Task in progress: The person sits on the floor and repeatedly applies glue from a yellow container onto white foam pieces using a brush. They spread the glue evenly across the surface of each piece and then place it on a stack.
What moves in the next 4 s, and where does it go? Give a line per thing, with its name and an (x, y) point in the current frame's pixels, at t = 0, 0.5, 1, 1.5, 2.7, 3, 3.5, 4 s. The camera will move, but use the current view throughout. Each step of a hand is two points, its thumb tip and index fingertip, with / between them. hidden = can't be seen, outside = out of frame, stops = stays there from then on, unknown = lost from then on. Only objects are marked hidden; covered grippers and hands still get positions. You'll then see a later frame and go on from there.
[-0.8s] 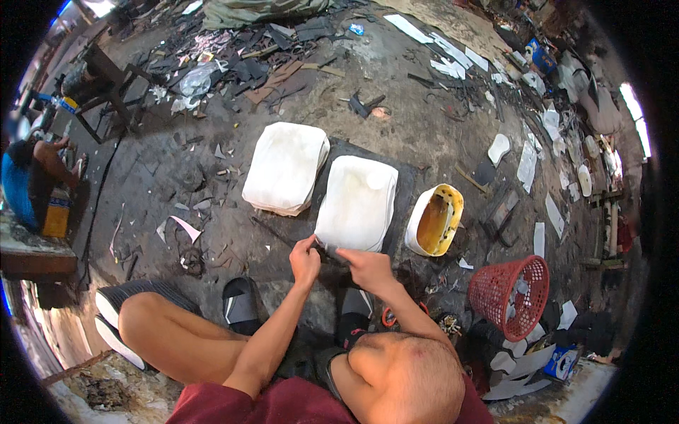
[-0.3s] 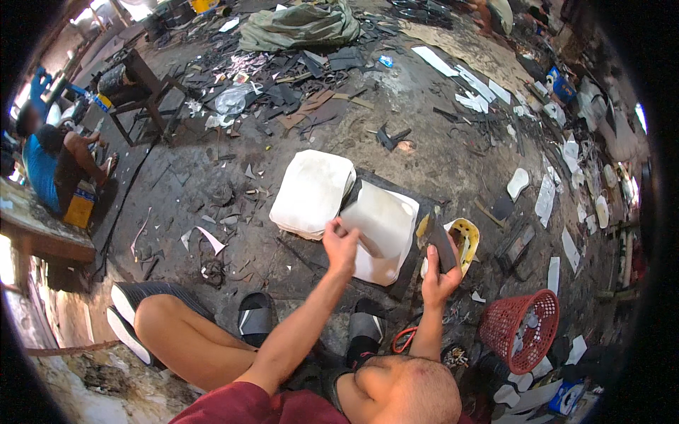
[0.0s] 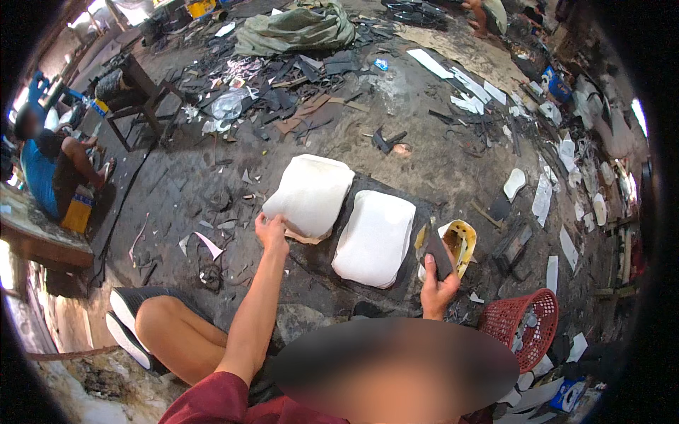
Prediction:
dark flat glue spreader: (434, 250) (386, 203) (390, 209) (351, 241) (373, 198) (404, 219) (408, 228) (369, 287)
left hand: (285, 218)/(268, 210) (352, 279)/(359, 266) (360, 289)/(373, 275) (358, 285)/(372, 267) (367, 289)/(378, 277) (366, 288)/(378, 277) (367, 280)/(379, 266) (340, 262)/(345, 250)
right hand: (430, 255)/(439, 242) (393, 215)/(391, 199) (388, 213)/(395, 209) (362, 237)/(348, 230) (379, 208)/(365, 204) (411, 229)/(401, 224) (407, 230)/(406, 217) (380, 292)/(377, 279)

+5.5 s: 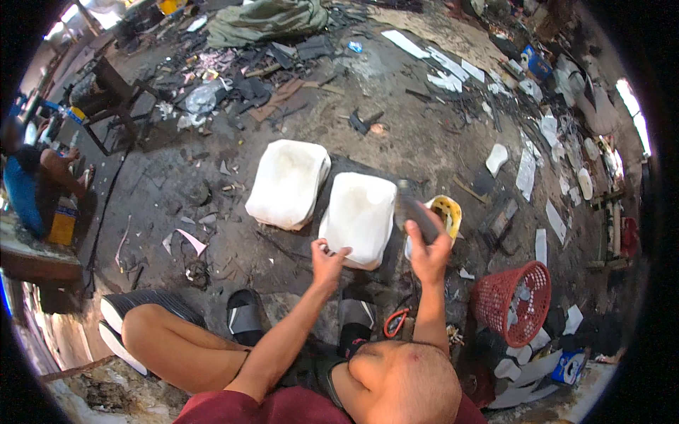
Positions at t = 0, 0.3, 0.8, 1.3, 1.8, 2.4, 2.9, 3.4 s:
dark flat glue spreader: (417, 216) (423, 232) (440, 227) (439, 233) (466, 256) (405, 152) (363, 182) (359, 185)
white foam sheet: (358, 217) (328, 173) (288, 183) stops
left hand: (344, 249)/(329, 240) (308, 191)/(284, 181) (286, 232)/(257, 223) (334, 264)/(319, 222) (330, 258)/(328, 230) (341, 265)/(350, 250) (347, 268)/(356, 248) (359, 273)/(364, 244)
right hand: (408, 225)/(412, 209) (413, 232)/(421, 218) (441, 237)/(453, 225) (448, 230)/(456, 224) (480, 264)/(482, 251) (412, 159)/(415, 140) (363, 187)/(365, 176) (360, 196)/(353, 185)

